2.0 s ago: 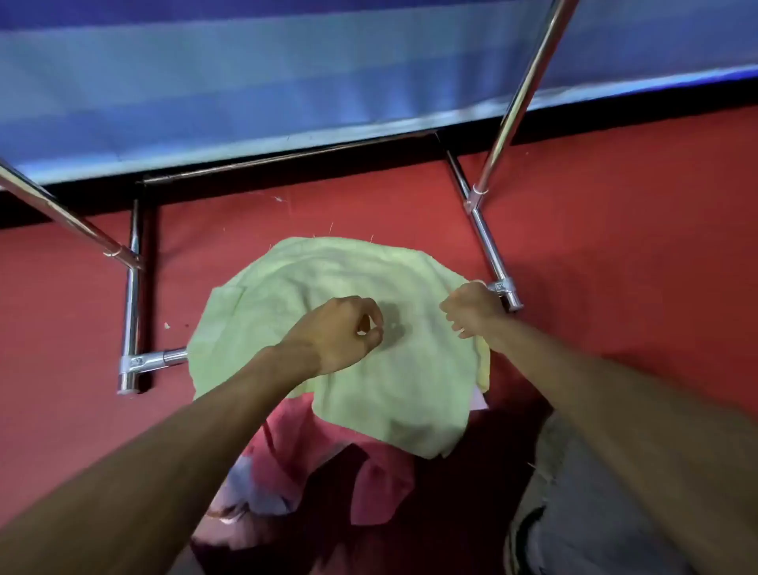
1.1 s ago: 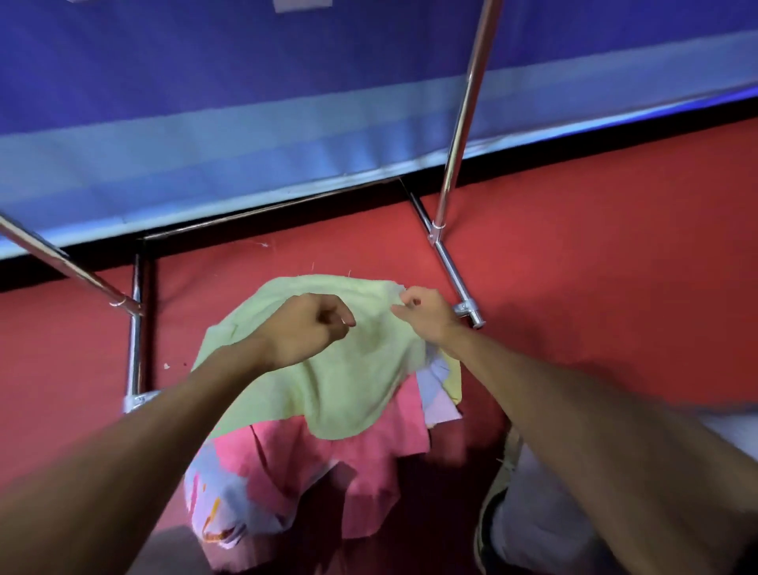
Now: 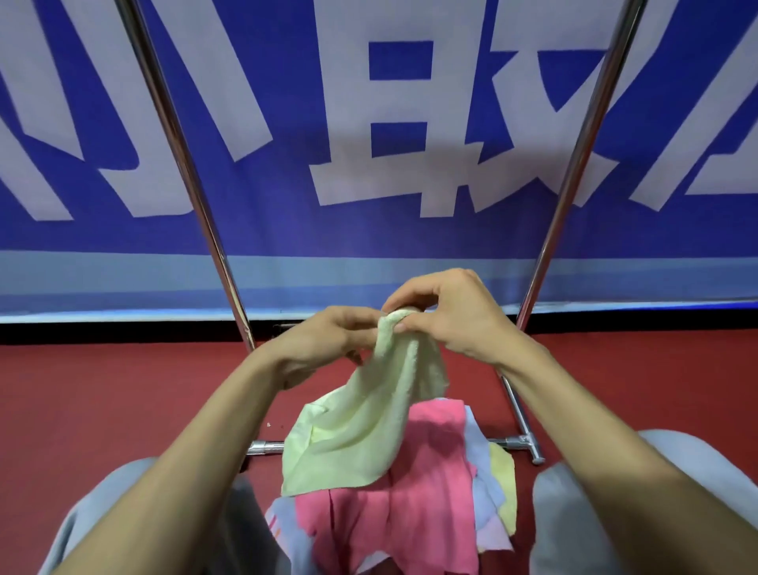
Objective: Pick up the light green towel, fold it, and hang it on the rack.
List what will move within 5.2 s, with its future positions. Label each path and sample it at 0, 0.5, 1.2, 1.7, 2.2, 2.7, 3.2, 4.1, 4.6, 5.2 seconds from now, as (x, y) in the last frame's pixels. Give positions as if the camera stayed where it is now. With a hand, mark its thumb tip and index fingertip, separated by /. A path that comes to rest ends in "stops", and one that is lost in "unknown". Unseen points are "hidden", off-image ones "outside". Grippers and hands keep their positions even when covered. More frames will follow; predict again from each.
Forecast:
light green towel: (370, 409) (396, 415) (402, 405) (405, 400) (386, 382) (368, 382) (339, 392) (378, 418) (377, 422) (380, 403)
left hand: (383, 337)/(403, 334) (402, 354)/(376, 348) (391, 314)/(400, 341) (388, 351)/(374, 360) (345, 284)/(345, 299) (302, 253)/(316, 266) (272, 275)/(281, 274) (395, 320)/(386, 312) (385, 314)/(390, 300) (389, 370)/(401, 346)
right hand: (393, 329)/(382, 312) (425, 333)/(434, 325) (424, 312)/(421, 307) (447, 282)/(443, 281) (445, 282)/(455, 297) (447, 341)/(467, 345) (425, 329)/(435, 335) (390, 324)/(396, 333) (416, 305)/(407, 315) (435, 290)/(420, 301)

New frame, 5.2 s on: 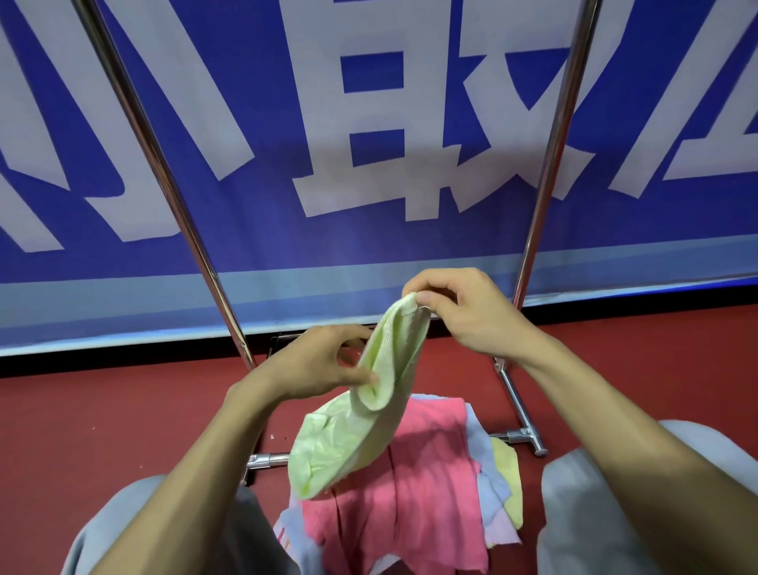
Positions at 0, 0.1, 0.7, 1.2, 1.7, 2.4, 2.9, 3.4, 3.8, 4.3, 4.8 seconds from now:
light green towel: (370, 409) (374, 403) (378, 375) (383, 370) (371, 374) (351, 269) (347, 192) (380, 283) (392, 377) (394, 405) (384, 419)
left hand: (380, 375)/(390, 350) (354, 355)/(371, 351) (326, 312)/(340, 296) (350, 297)/(343, 295) (329, 300)/(320, 297) (259, 80)/(271, 92) outside outside/(279, 26) (324, 239)/(338, 249) (316, 285)/(330, 305) (351, 308)/(360, 310)
right hand: (418, 294)/(403, 306) (427, 286)/(412, 294) (461, 258)/(444, 265) (465, 261)/(444, 262) (458, 267)/(446, 271) (444, 71)/(432, 81) outside (468, 12)/(450, 21) (451, 227)/(441, 233) (431, 282)/(418, 288) (394, 302)/(391, 305)

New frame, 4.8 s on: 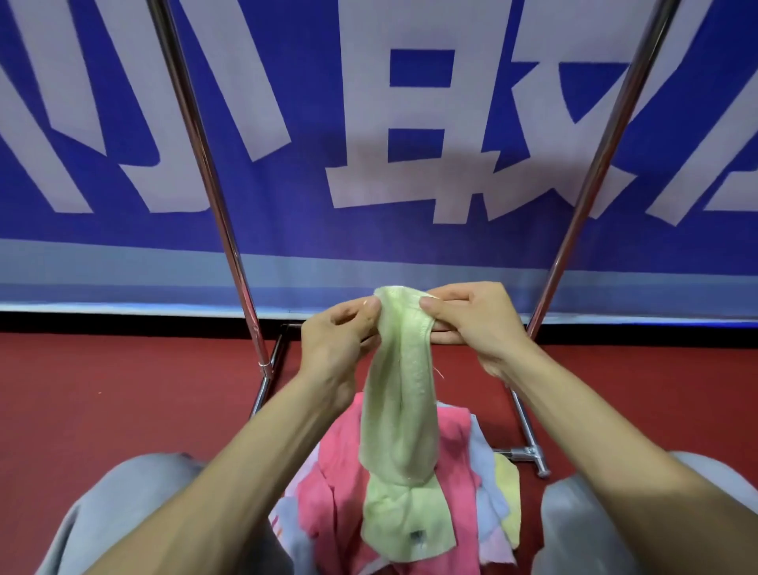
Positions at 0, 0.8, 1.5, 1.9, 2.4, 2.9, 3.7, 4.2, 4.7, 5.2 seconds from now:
light green towel: (400, 421) (414, 425) (417, 412) (402, 418) (436, 399) (491, 124) (576, 144) (492, 233) (463, 273) (484, 269)
left hand: (379, 305)/(387, 307) (379, 310)/(410, 306) (404, 301)/(394, 304) (394, 295)/(408, 293) (430, 188)/(430, 209) unknown
right hand: (423, 303)/(418, 306) (420, 311)/(411, 294) (442, 281)/(428, 276) (426, 297)/(424, 295) (470, 187)/(462, 176) unknown

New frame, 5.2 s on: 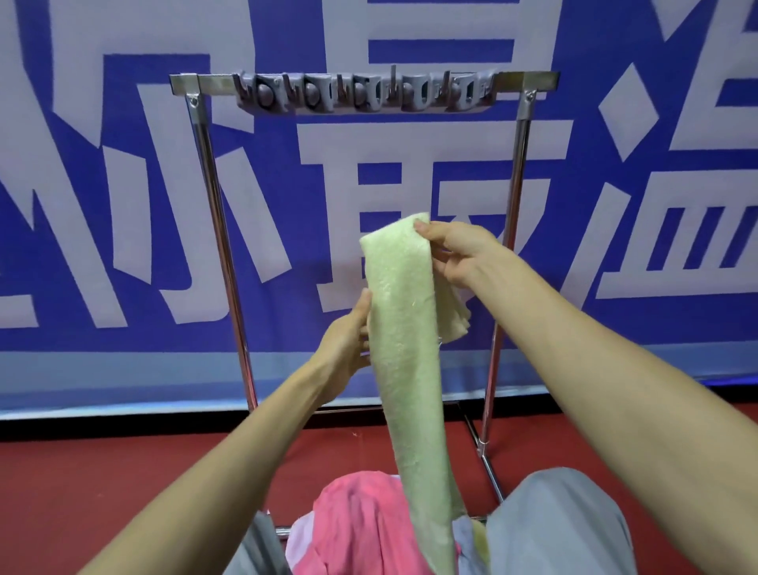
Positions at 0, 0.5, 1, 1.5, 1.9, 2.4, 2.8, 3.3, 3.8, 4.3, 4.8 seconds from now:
light green towel: (409, 356) (417, 336) (424, 326) (388, 314) (377, 249) (378, 295) (368, 207) (274, 207) (232, 134) (254, 189) (254, 195)
left hand: (374, 295)/(396, 327) (402, 286)/(414, 289) (426, 256)/(442, 265) (400, 224)/(411, 238) (369, 211)/(367, 231) (366, 253)/(374, 270) (336, 185)/(365, 187) (249, 119)/(271, 116) (210, 57)/(226, 73) (225, 122)/(235, 119) (191, 132)/(203, 126)
right hand: (410, 231)/(413, 229) (460, 241)/(461, 235) (457, 287)/(455, 284) (406, 201)/(384, 239) (393, 191)/(367, 214) (416, 187)/(402, 207) (400, 190)/(382, 202) (301, 99)/(281, 98) (262, 57)/(268, 70) (263, 102)/(269, 125) (288, 152)/(278, 156)

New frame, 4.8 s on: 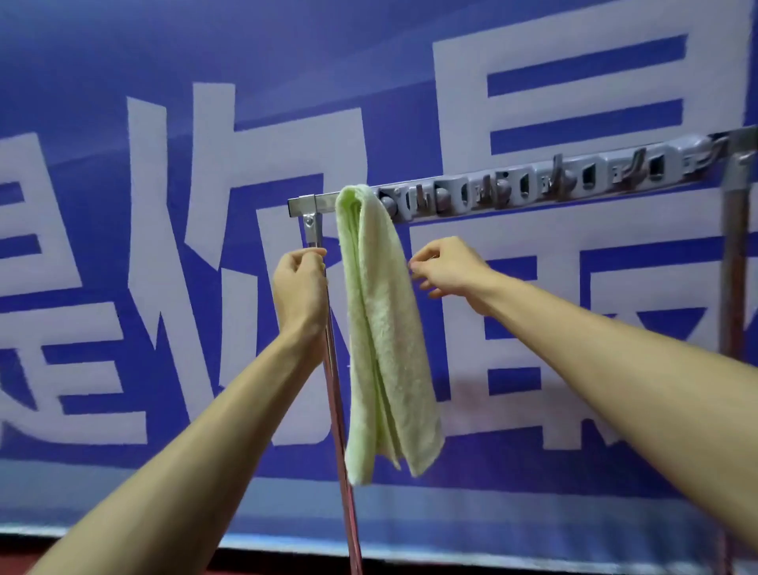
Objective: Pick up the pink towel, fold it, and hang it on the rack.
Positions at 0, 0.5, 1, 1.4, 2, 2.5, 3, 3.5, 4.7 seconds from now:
left hand: (313, 263)/(327, 254) (541, 496)/(551, 488) outside outside outside outside outside outside outside
right hand: (418, 268)/(408, 275) (604, 483)/(587, 464) outside outside outside outside outside outside outside

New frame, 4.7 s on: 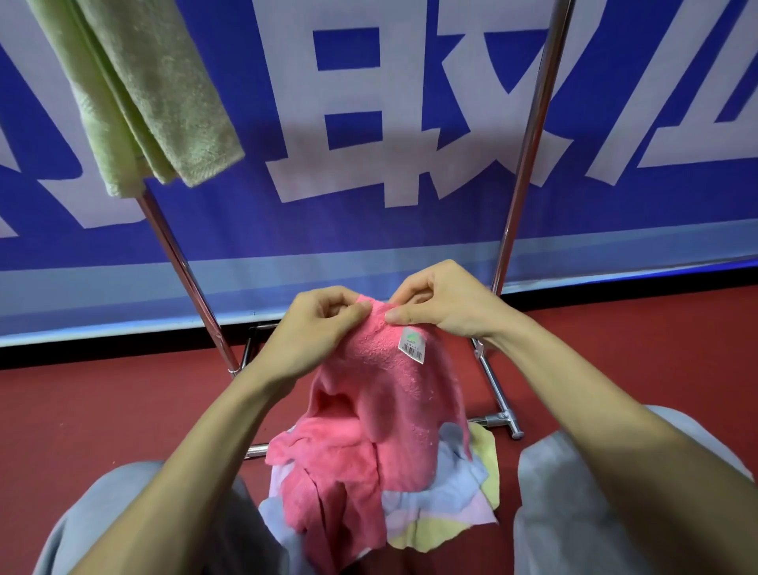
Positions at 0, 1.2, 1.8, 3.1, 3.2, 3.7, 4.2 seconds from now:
pink towel: (367, 421) (334, 402) (340, 415) (338, 434) (338, 436) (317, 425) (335, 419)
left hand: (371, 302)/(376, 315) (211, 276)/(213, 267) (327, 292)/(335, 301) (363, 305)/(363, 305) (357, 300)/(361, 300) (299, 277)/(305, 279) (317, 288)/(315, 278)
right hand: (383, 321)/(387, 315) (431, 345)/(434, 352) (398, 287)/(396, 296) (401, 271)/(399, 286) (400, 288)/(386, 290) (358, 351)/(368, 344) (422, 293)/(425, 284)

